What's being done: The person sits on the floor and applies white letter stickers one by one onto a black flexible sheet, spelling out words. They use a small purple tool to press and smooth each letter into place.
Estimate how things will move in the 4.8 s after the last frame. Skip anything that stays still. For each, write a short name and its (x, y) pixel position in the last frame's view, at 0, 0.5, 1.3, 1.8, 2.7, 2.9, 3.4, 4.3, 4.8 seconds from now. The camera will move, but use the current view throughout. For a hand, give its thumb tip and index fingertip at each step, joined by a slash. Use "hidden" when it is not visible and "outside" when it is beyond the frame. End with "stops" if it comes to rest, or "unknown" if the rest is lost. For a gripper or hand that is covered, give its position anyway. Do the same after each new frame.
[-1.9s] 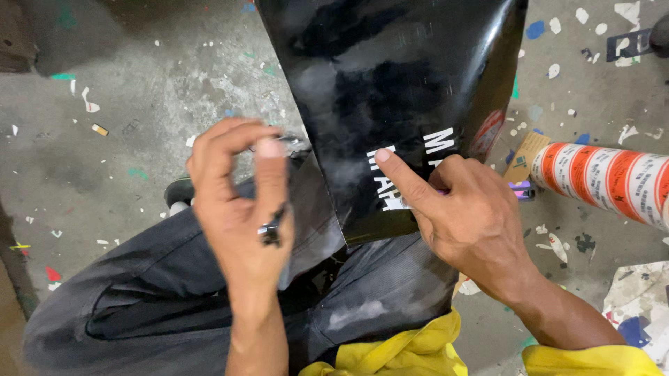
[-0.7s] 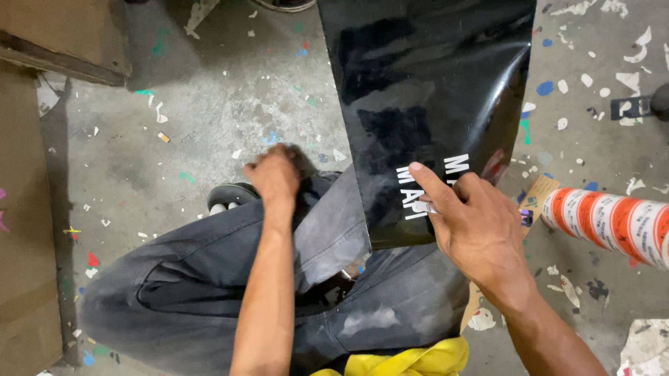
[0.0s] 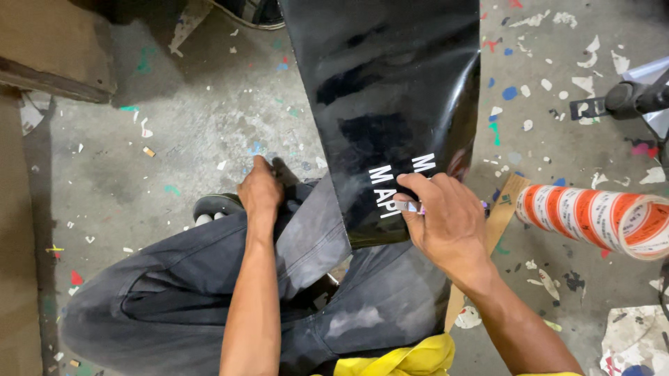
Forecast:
glossy black vinyl sheet with white letters: (389, 107) (377, 96) (371, 89) (369, 95) (367, 95) (371, 98) (376, 100) (369, 99) (370, 102)
purple utility knife: (439, 208) (443, 207) (444, 211) (457, 215) (464, 191) (472, 194) (476, 194) (494, 197) (487, 198)
left hand: (274, 169)/(266, 166) (261, 160)/(266, 168) (316, 165)/(310, 147) (342, 177)/(354, 183) (334, 187)/(345, 178) (336, 188)/(346, 180) (337, 191)/(348, 177) (339, 190)/(348, 177) (341, 189)/(353, 181)
right hand: (397, 199)/(405, 177) (404, 197)/(413, 186) (406, 192)/(416, 184) (393, 223)/(407, 171) (432, 179)/(436, 161) (425, 178)/(425, 165) (431, 174)/(431, 162) (425, 176)/(425, 164) (424, 183)/(417, 153)

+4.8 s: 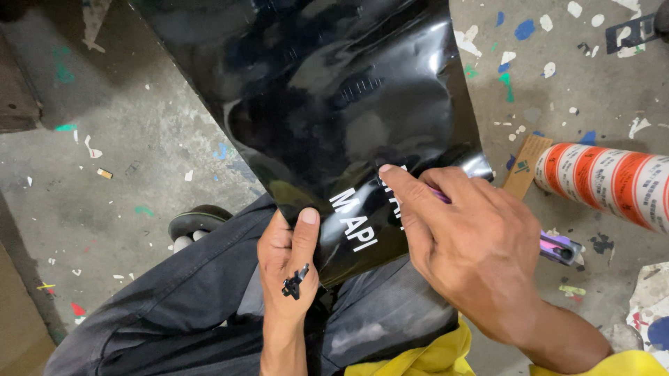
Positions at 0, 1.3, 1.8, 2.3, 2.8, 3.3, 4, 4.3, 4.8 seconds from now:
glossy black vinyl sheet with white letters: (324, 102) (324, 103) (316, 98) (305, 99) (314, 95) (316, 92) (324, 92) (326, 95) (331, 99)
purple utility knife: (483, 219) (460, 208) (450, 197) (441, 198) (440, 212) (438, 213) (440, 211) (445, 210) (439, 210)
small black vinyl letter cutout: hidden hidden hidden hidden (377, 172) (368, 167) (336, 171) (209, 244) (270, 214)
left hand: (309, 212)/(324, 194) (373, 171)/(377, 158) (366, 175)/(375, 157) (365, 180)/(371, 161) (364, 175)/(365, 161) (360, 171)/(361, 159) (319, 175)/(323, 165) (205, 250)/(208, 241) (268, 217)/(268, 184)
right hand: (404, 202)/(389, 169) (407, 194)/(404, 161) (411, 189)/(421, 149) (399, 190)/(412, 155) (390, 203)/(397, 174) (392, 204)/(388, 165) (396, 205)/(386, 162) (398, 203)/(388, 162) (409, 208)/(417, 162)

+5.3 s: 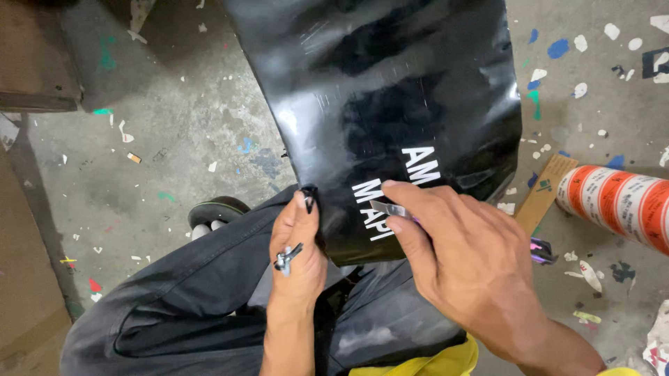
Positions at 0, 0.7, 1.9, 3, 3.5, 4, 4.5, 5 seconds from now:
purple utility knife: (460, 230) (470, 220) (451, 214) (452, 191) (434, 179) (425, 168) (448, 174) (417, 229)
small black vinyl letter cutout: (308, 198) (308, 199) (310, 199) (320, 204) (326, 202) stops
left hand: (303, 194)/(330, 184) (304, 200)/(333, 194) (305, 198)/(330, 195) (313, 200)/(343, 194) (321, 194)/(345, 209) (316, 196)/(342, 208) (320, 193)/(340, 220) (333, 202)/(347, 199)
right hand: (396, 218)/(398, 195) (382, 208)/(381, 187) (382, 195)/(375, 174) (390, 194)/(371, 166) (377, 183)/(379, 168) (376, 162)/(383, 146) (404, 153)/(412, 148) (355, 241)/(335, 201)

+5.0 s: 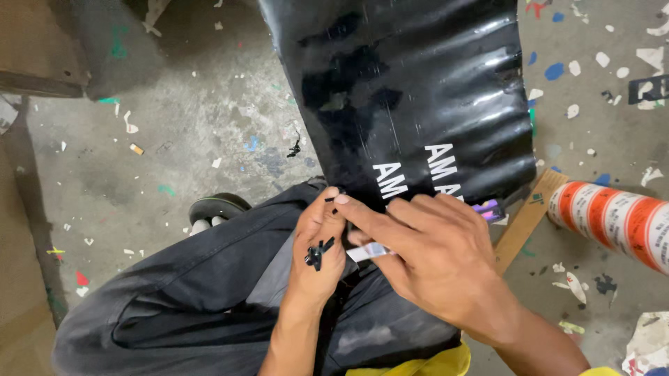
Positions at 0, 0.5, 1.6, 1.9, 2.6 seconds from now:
glossy black vinyl sheet with white letters: (406, 96) (399, 105) (405, 114) (405, 116) (397, 117)
purple utility knife: (429, 232) (478, 219) (485, 217) (483, 222) (469, 212)
small black vinyl letter cutout: (334, 203) (289, 195) (330, 180) stops
left hand: (341, 203)/(353, 201) (304, 190)/(335, 169) (327, 179)/(344, 196) stops
right hand: (366, 241)/(349, 201) (414, 210)/(407, 167) (401, 207)/(396, 181) (406, 215)/(387, 177) (400, 199)/(389, 174)

